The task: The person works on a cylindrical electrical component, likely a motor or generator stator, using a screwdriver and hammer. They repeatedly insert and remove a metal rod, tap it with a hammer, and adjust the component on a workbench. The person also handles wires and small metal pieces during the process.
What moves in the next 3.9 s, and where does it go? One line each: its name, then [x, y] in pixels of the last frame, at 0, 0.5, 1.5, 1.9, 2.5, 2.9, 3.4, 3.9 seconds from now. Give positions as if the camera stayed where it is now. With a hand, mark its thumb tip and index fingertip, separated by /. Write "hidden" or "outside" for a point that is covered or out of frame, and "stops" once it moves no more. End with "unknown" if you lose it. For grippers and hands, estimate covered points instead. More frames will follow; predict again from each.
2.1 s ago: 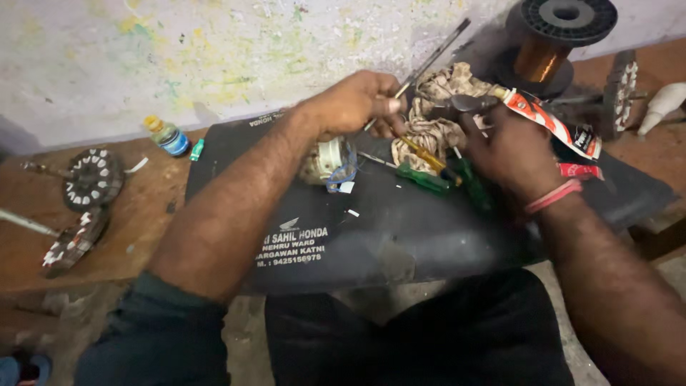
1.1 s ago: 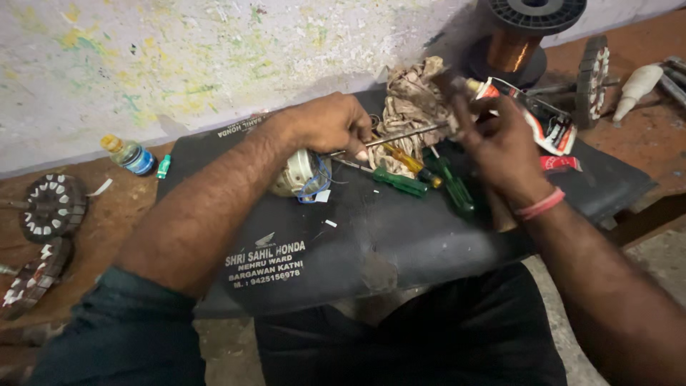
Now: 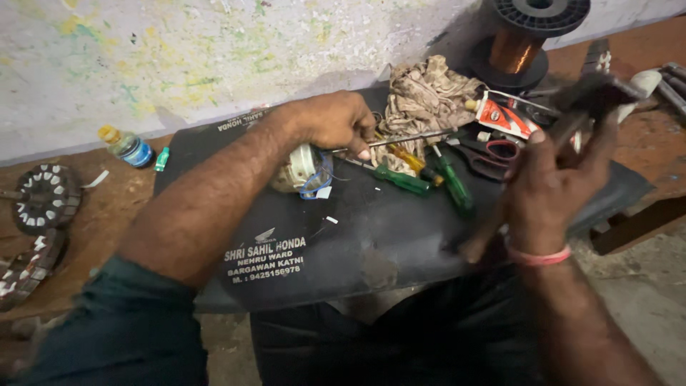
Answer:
thin metal rod: [393, 140] [364, 116] [374, 150] stops
wooden-handled hammer: [544, 155] [490, 177] stops
cylindrical motor with shaft and wires: [301, 168] [301, 168] [283, 167] stops
left hand: [363, 159]/[362, 150] [359, 134]/[350, 127] [240, 203]/[243, 201] [253, 203]/[243, 176] [251, 203]/[242, 194] [249, 202]/[241, 198] [255, 207]/[250, 201] [259, 181]/[266, 196]
right hand: [522, 139]/[552, 114] [472, 171]/[480, 116] [354, 204]/[360, 190] stops

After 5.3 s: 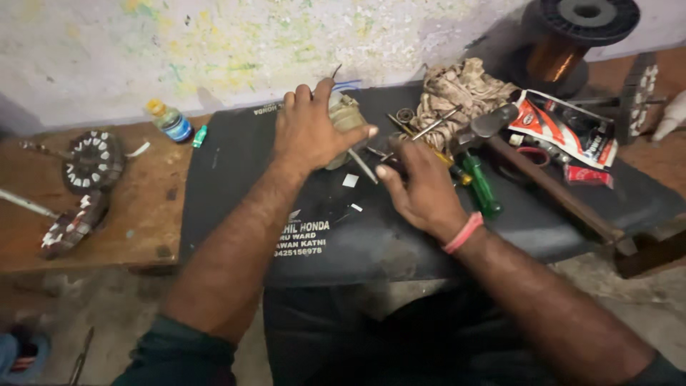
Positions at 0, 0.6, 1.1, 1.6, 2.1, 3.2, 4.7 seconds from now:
wooden-handled hammer: [538, 174] [538, 174] [538, 174] [538, 174] [539, 163] [458, 114] [508, 145]
cylindrical motor with shaft and wires: [338, 129] [338, 123] [339, 122] [336, 118] [332, 113] [333, 113] [341, 121]
left hand: [371, 132]/[328, 82] [329, 86]/[314, 99] [329, 90]/[312, 96] [343, 109]/[303, 74] [342, 122]/[294, 85] [337, 125]/[302, 90] [324, 104]/[308, 84]
right hand: [384, 170]/[392, 147] [359, 133]/[357, 143] [361, 132]/[368, 146] [360, 132]/[374, 140] [503, 156]/[517, 137] [471, 76]/[453, 87] [369, 117]/[386, 134]

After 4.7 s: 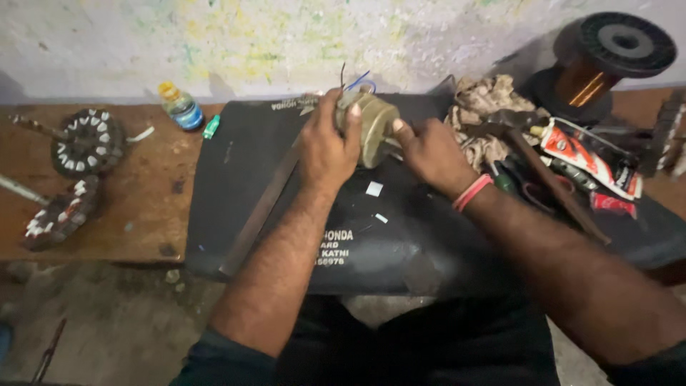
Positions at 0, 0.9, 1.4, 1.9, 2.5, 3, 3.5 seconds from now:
wooden-handled hammer: [542, 169] [542, 169] [542, 169] [543, 166] [473, 183] [415, 222] [500, 177]
cylindrical motor with shaft and wires: [366, 128] [360, 123] [362, 123] [362, 123] [354, 113] [353, 113] [349, 117]
left hand: [352, 109]/[336, 86] [345, 105]/[328, 86] [368, 113]/[330, 87] [377, 133]/[328, 89] [339, 99]/[328, 94] [338, 103]/[327, 95] [356, 114]/[311, 92]
right hand: [395, 125]/[409, 145] [395, 127]/[410, 131] [385, 134]/[396, 131] [505, 146]/[529, 131] [449, 187]/[456, 165] [394, 219]/[414, 199] [482, 166]/[495, 163]

